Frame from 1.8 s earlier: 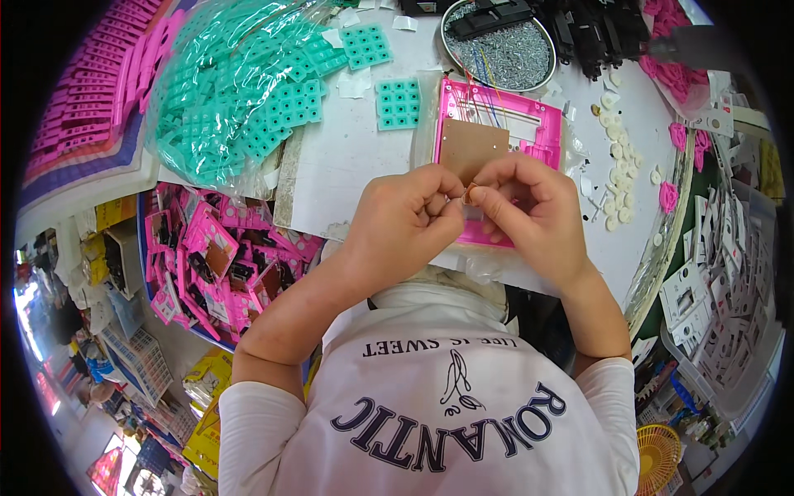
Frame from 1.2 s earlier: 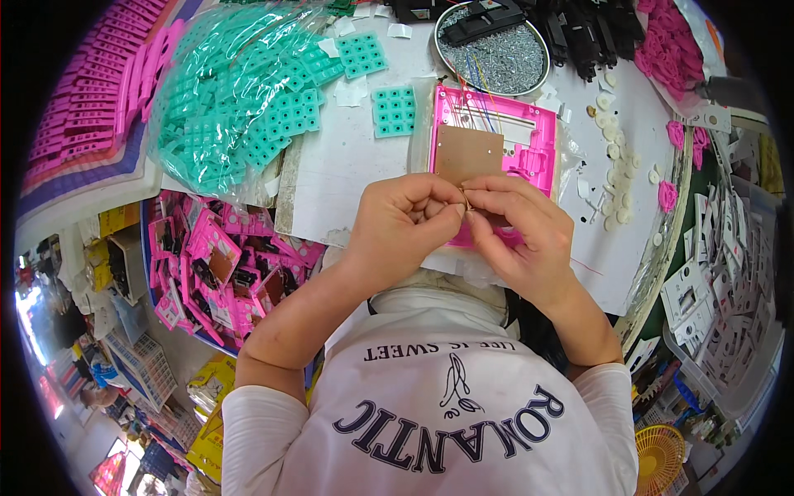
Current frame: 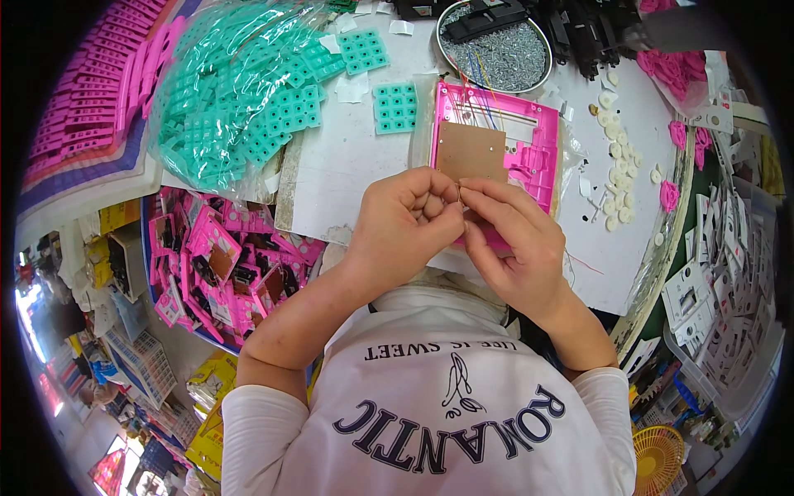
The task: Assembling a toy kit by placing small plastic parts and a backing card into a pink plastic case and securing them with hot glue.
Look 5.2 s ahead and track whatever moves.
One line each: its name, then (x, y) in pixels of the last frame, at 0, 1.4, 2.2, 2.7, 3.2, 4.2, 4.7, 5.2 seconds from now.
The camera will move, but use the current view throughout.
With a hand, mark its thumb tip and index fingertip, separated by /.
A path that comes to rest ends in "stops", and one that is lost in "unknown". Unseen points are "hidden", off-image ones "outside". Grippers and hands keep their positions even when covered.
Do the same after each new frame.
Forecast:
red wire with metal contact: (462, 202) (457, 212) (448, 214) (443, 215) (427, 188) (507, 214) (490, 225) (525, 245)
left hand: (456, 208)/(457, 203) (457, 199)/(466, 194) (447, 205)/(462, 187) (424, 252)/(409, 255) (423, 153)/(428, 181) (480, 220)/(479, 223) (451, 243)/(460, 233) (483, 274)/(507, 247)
right hand: (470, 221)/(467, 191) (473, 226)/(473, 217) (469, 233)/(460, 215) (474, 245)/(460, 214) (460, 263)/(451, 212) (516, 227)/(522, 199) (520, 258)/(526, 248) (515, 251)/(521, 235)

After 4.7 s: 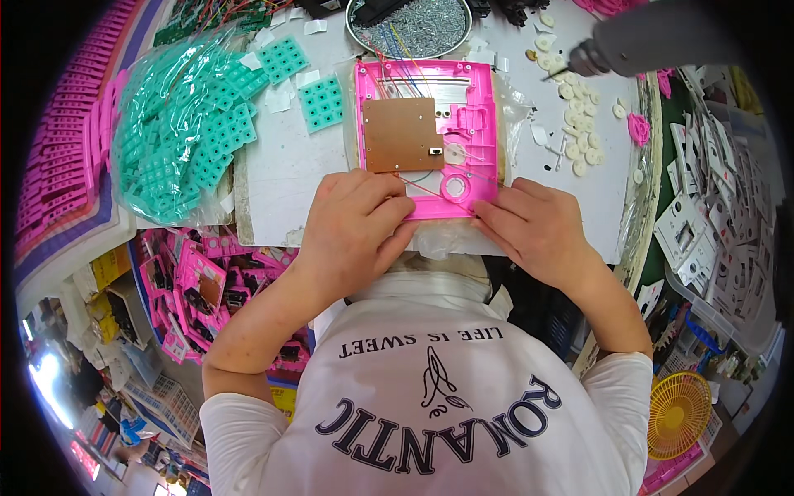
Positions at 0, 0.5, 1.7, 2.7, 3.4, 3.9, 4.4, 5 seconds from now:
blue and orange wires with metal contacts: (402, 74) (402, 74) (391, 147) hidden hidden hidden hidden (394, 96)
red wire with metal contact: (437, 195) (482, 208) (432, 195) stops
left hand: (405, 222)/(409, 210) (445, 247)/(462, 214) (375, 67)/(366, 55) (409, 85)/(409, 81) (435, 125)/(436, 116) (430, 100)/(425, 88) (428, 97)/(423, 91) (423, 41)/(419, 34)
right hand: (482, 223)/(485, 211) (478, 217)/(478, 199) (434, 133)/(418, 123) (457, 153)/(461, 147) (459, 149)/(458, 136) (465, 123)/(466, 111) (464, 136)/(456, 116) (484, 141)/(466, 112)

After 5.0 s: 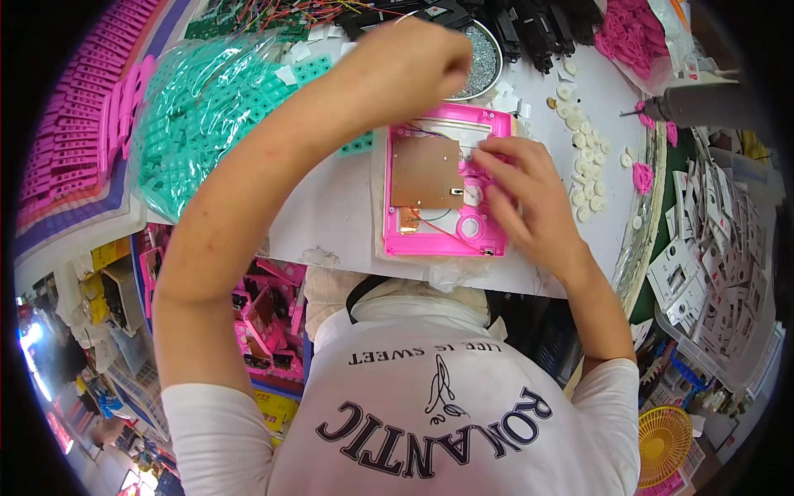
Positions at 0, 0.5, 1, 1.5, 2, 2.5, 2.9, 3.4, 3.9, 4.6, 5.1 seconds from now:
black plastic housing part: (444, 15) (444, 15) (444, 15) (444, 15) (444, 15) (421, 8) (484, 186) (496, 190) (467, 217) (440, 184) (437, 186)
blue and orange wires with metal contacts: (419, 131) (399, 119) (415, 126) (435, 135) (450, 148) (424, 133) (432, 138) (426, 142) (419, 132) (434, 146) (441, 162)
left hand: (454, 81)/(450, 74) (444, 59)/(423, 51) (432, 115)/(427, 98) (442, 143)/(436, 127) (435, 152)/(439, 144) (414, 141)/(412, 135) (421, 148)/(420, 139) (411, 152)/(414, 143) (405, 141)/(404, 136) (417, 151)/(421, 142) (419, 160)/(446, 151)
right hand: (499, 185)/(487, 158) (682, 205)/(701, 173) (478, 116)/(477, 94) (463, 129)/(461, 129) (474, 86)/(457, 56) (435, 34)/outside (494, 213)/(465, 128) (508, 214)/(486, 142) (488, 227)/(482, 168) (461, 212)/(466, 157) (469, 218)/(463, 167)

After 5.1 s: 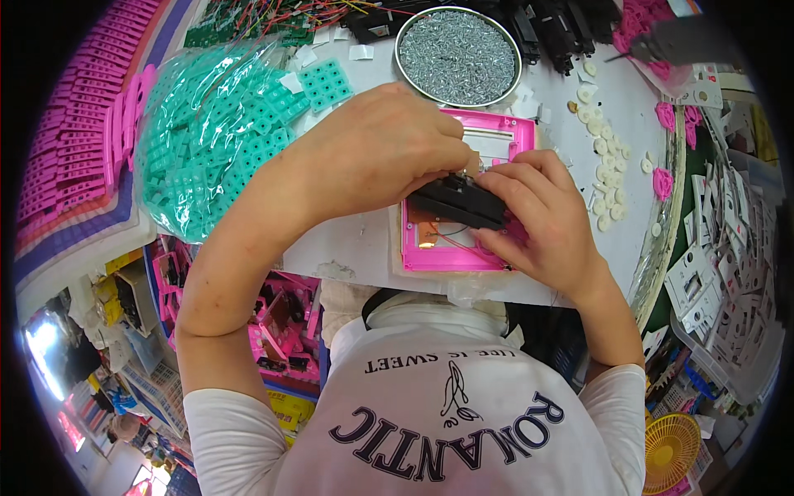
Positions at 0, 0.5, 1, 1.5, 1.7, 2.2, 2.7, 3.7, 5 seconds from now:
blue and orange wires with metal contacts: (462, 175) hidden hidden hidden hidden hidden (441, 184) (446, 157) hidden
left hand: (438, 173)/(467, 164) (431, 184)/(448, 171) (435, 178)/(427, 173) (440, 188)/(436, 173) (440, 188)/(434, 175) (439, 184)/(434, 174) (419, 188)/(429, 176) (427, 180)/(426, 171) (427, 179)/(469, 160)
right hand: (490, 232)/(484, 181) (495, 234)/(474, 189) (492, 219)/(461, 192) (488, 224)/(458, 192) (484, 224)/(455, 191) (489, 222)/(456, 189) (494, 230)/(467, 180) (493, 221)/(475, 166) (488, 229)/(470, 173)

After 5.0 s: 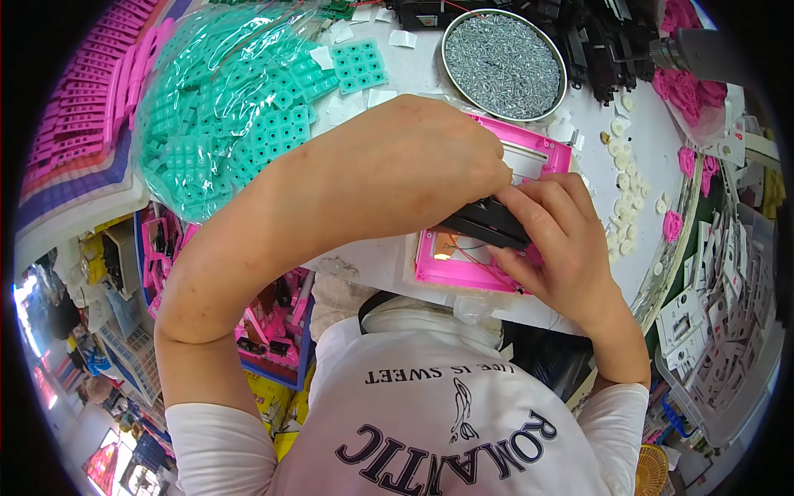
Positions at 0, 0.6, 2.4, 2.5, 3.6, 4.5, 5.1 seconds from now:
grey electric screwdriver: (710, 56) (710, 56) (739, 163) (745, 197) (698, 379) (676, 309) (674, 230)
black plastic housing part: (486, 222) (483, 225) (502, 226) (502, 226) (502, 226) (477, 224) (483, 227)
blue and orange wires with metal contacts: hidden (482, 160) hidden hidden (433, 154) (433, 154) hidden
left hand: (457, 189)/(503, 176) (457, 212)/(467, 197) (513, 191)/(519, 174) (502, 219)/(513, 204) (480, 249)/(491, 232) (468, 247)/(458, 208) (468, 245)/(465, 207)
right hand: (506, 248)/(503, 190) (504, 253)/(486, 206) (758, 196)/(727, 81) (753, 227)/(733, 103) (610, 443)/(667, 366) (528, 320)/(565, 223) (555, 347)/(526, 61)

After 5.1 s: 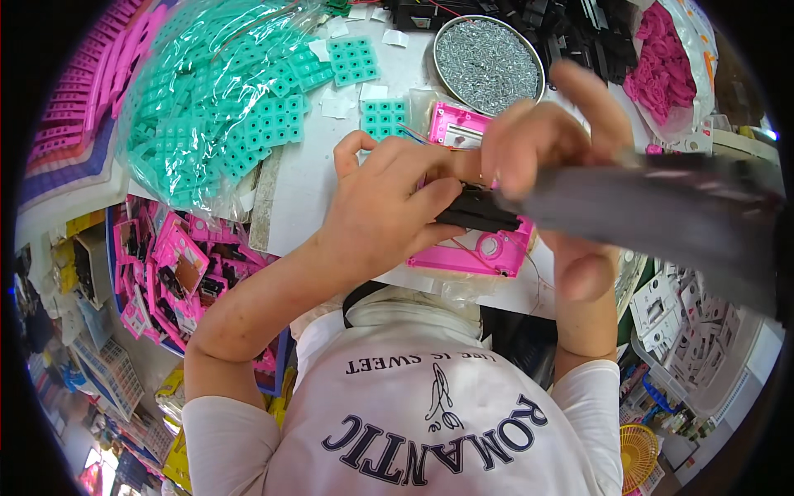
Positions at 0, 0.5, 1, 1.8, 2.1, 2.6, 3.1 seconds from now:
grey electric screwdriver: (645, 211) (724, 108) (708, 129) (678, 161) (693, 124) (705, 228) (711, 216)
black plastic housing part: (474, 211) (506, 152) (504, 140) (516, 143) stops
left hand: (454, 232)/(453, 195) (462, 220)/(426, 125) (456, 199)/(464, 136) (476, 63)/(462, 58) (499, 96)/(495, 95) (501, 177)/(510, 172) (513, 158)/(523, 139)
right hand: (566, 292)/(530, 62) (532, 177)/(529, 152) (511, 174)/(513, 132) (716, 189)/(688, 30) (678, 109)/(642, 22) (711, 254)/(710, 185) (689, 192)/(698, 146)

